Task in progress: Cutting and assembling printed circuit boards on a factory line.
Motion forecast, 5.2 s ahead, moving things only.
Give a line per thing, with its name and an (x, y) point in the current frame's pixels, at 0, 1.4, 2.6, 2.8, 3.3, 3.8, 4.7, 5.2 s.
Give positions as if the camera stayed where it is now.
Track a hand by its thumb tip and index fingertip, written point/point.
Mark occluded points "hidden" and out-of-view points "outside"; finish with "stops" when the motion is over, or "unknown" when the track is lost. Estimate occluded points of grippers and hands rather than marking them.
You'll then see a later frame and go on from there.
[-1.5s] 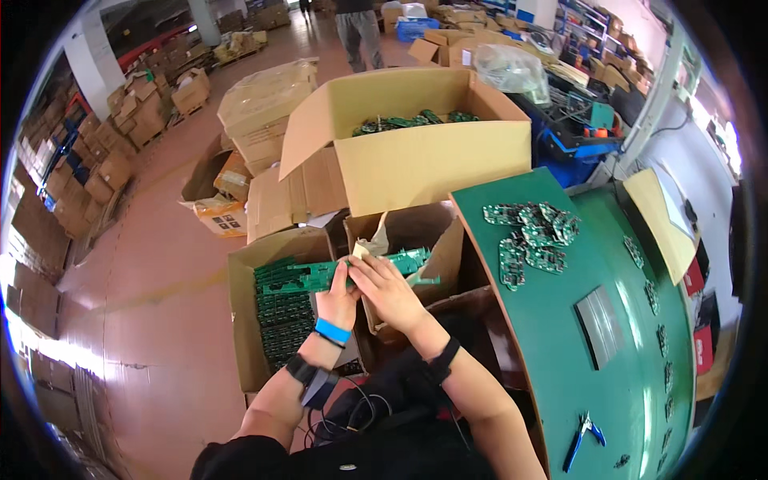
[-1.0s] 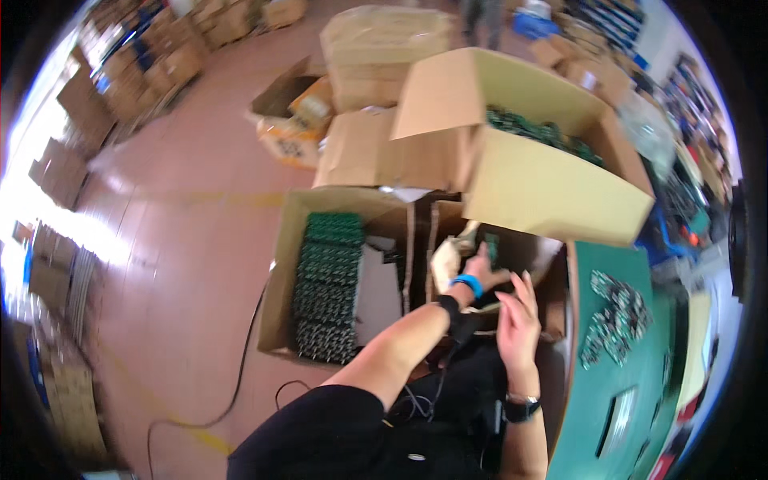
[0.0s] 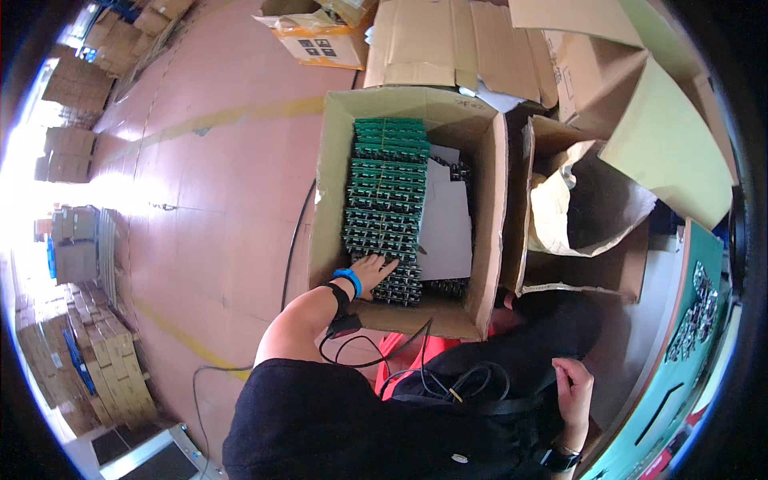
stack of green circuit panels: (386, 281) (395, 279) (595, 342) (666, 405) (649, 460) outside outside outside
blue-handled cutting pliers: outside outside outside outside (588, 478) outside outside (613, 476)
yellow rubber band: hidden hidden (544, 328) (631, 379) (652, 442) outside outside outside
left hand: (370, 298)/(394, 261) (377, 299)/(420, 274) (495, 312)/(533, 264) (601, 362)/(624, 315) (677, 408)/(665, 415) (630, 477)/(617, 477) (622, 478)/(649, 463) outside/(639, 470)
right hand: (560, 368)/(558, 361) (545, 373)/(545, 365) (558, 370)/(615, 310) (643, 392)/(675, 372) (574, 469)/(595, 472) outside outside/(593, 474) (606, 477)/(622, 453)

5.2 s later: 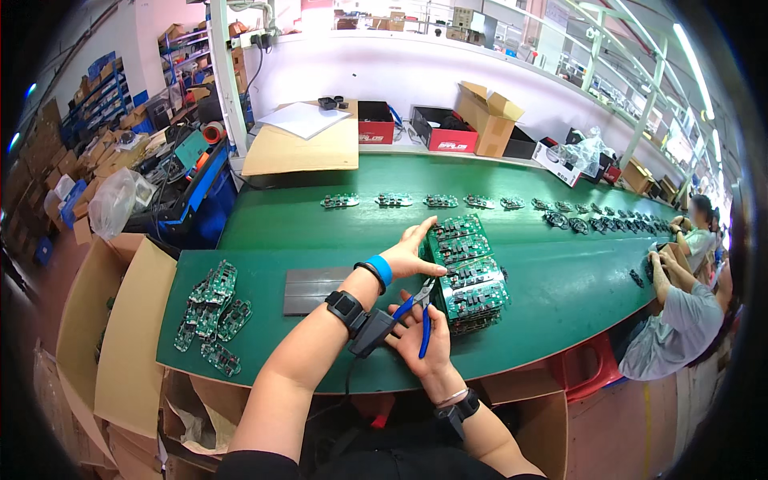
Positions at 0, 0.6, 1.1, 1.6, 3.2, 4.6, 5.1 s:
blue-handled cutting pliers: (418, 310) (420, 316) (420, 341) (421, 344) (415, 376) (383, 323) (353, 343)
green four-board circuit panel: hidden hidden hidden hidden hidden (322, 316) (311, 351)
left hand: (444, 275)/(434, 216) (445, 275)/(426, 218) (440, 271)/(428, 269) (447, 263)/(440, 261) (201, 399)/(194, 394) (297, 320)/(311, 306) (282, 348)/(293, 329)
right hand: (431, 304)/(401, 293) (434, 309)/(405, 304) (420, 352)/(408, 323) (411, 361)/(408, 328) (414, 379)/(405, 348) (384, 330)/(371, 319) (370, 361)/(363, 320)

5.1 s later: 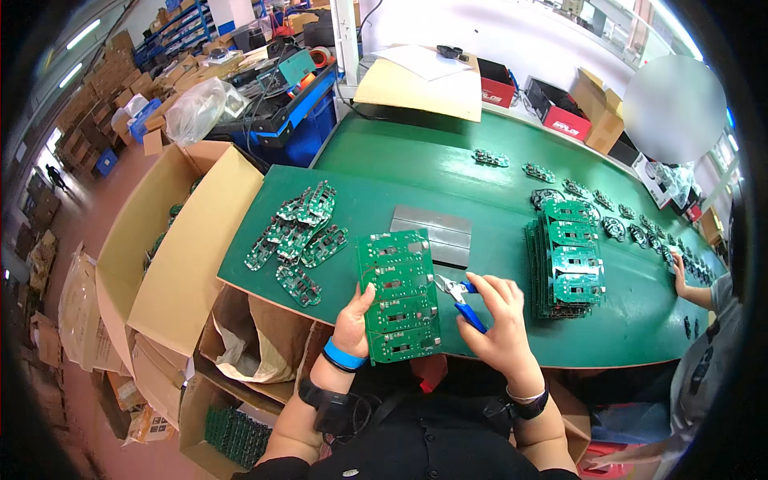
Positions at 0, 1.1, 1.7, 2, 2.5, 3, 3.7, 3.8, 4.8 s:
blue-handled cutting pliers: (462, 296) (441, 294) (442, 294) (441, 294) (439, 296) (456, 300) (438, 317) (434, 320) (421, 317)
green four-board circuit panel: (400, 295) (402, 318) (403, 319) (402, 319) (403, 320) (377, 318) (386, 311) stops
left hand: (371, 285)/(386, 267) (382, 312)/(396, 290) (385, 315)/(397, 290) (383, 312)/(396, 288) (383, 314)/(396, 291) (345, 301)/(385, 294) (345, 296)/(384, 286) (351, 295)/(385, 286) (359, 299)/(378, 284)
right hand: (464, 320)/(471, 276) (452, 315)/(456, 270) (456, 317)/(457, 273) (453, 317)/(457, 273) (450, 316)/(453, 276) (463, 318)/(470, 286) (448, 334)/(454, 294) (445, 338)/(448, 297) (436, 336)/(436, 299)

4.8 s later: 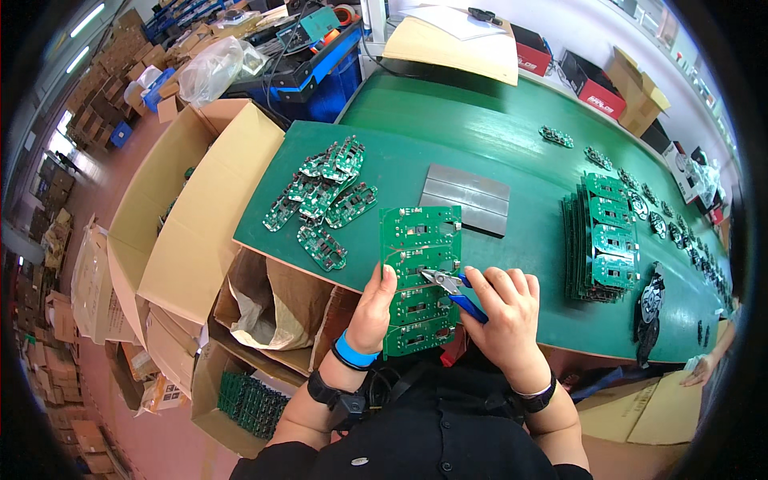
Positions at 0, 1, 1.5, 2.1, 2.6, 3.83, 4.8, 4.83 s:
blue-handled cutting pliers: (454, 288) (468, 294) (444, 301) (446, 301) (447, 301) (460, 320) (448, 313) (448, 313)
green four-board circuit panel: (421, 280) (406, 268) (407, 262) (408, 261) (407, 261) (397, 247) (401, 241) (400, 240)
left hand: (388, 265)/(408, 249) (356, 251)/(410, 244) (367, 247)/(392, 228) (369, 247)/(393, 228) (371, 243)/(398, 226) (349, 226)/(396, 215) (356, 220)/(393, 202) (358, 220)/(393, 203)
right hand: (468, 309)/(472, 269) (478, 313)/(485, 270) (462, 324)/(462, 279) (463, 325)/(463, 279) (465, 322)/(462, 282) (476, 335)/(475, 294) (466, 334)/(465, 292) (466, 334)/(465, 292)

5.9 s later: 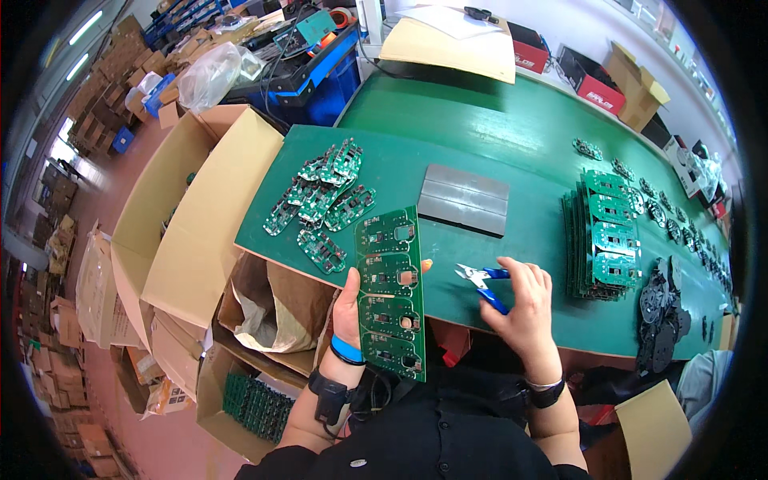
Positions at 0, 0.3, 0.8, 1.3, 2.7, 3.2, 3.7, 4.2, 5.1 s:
blue-handled cutting pliers: (482, 281) (509, 269) stops
green four-board circuit panel: (391, 293) (425, 305) (457, 180) (474, 181) (470, 166) (444, 163) (461, 180) (463, 167) hidden
left hand: (352, 262)/(402, 247) (381, 268)/(434, 267) (440, 185)/(443, 147) (479, 173)/(492, 163) (486, 164)/(478, 152) (465, 145)/(449, 154) (467, 174)/(466, 164) (466, 154)/(460, 140) (514, 105)/(504, 100)
right hand: (489, 299)/(501, 262) (487, 301)/(497, 271) (524, 361)/(525, 369) (545, 389)/(548, 394) (522, 227)/(537, 209) (506, 248)/(517, 214) (490, 181)/(495, 174) (491, 156)/(497, 153) (491, 219)/(497, 206)

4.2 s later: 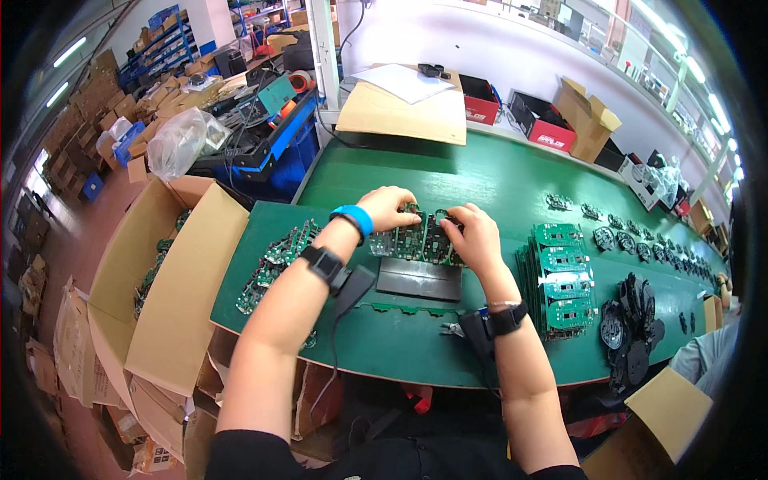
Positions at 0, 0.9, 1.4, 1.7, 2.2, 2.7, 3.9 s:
small green circuit board: hidden (502, 160) (546, 178) (551, 181) stops
small green circuit board: hidden (451, 194) (512, 211) (491, 188) (493, 178) (516, 168) (516, 168)
small green circuit board: hidden (438, 204) (503, 221) (481, 195) (471, 205) (457, 222) (445, 167)
small green circuit board: hidden (438, 286) (449, 312) (448, 312) (456, 295) (489, 298) (490, 301)
left hand: (419, 225)/(412, 211) (463, 169)/(454, 164) (516, 191)/(505, 189) (489, 165)/(480, 167) (483, 182)/(478, 188) (444, 219)/(463, 198) (485, 250)/(495, 235)
right hand: (442, 225)/(448, 220) (445, 289)/(449, 278) (455, 316)/(461, 303) (456, 319)/(460, 305) (458, 306)/(465, 292) (472, 284)/(485, 264) (476, 286)/(493, 273)

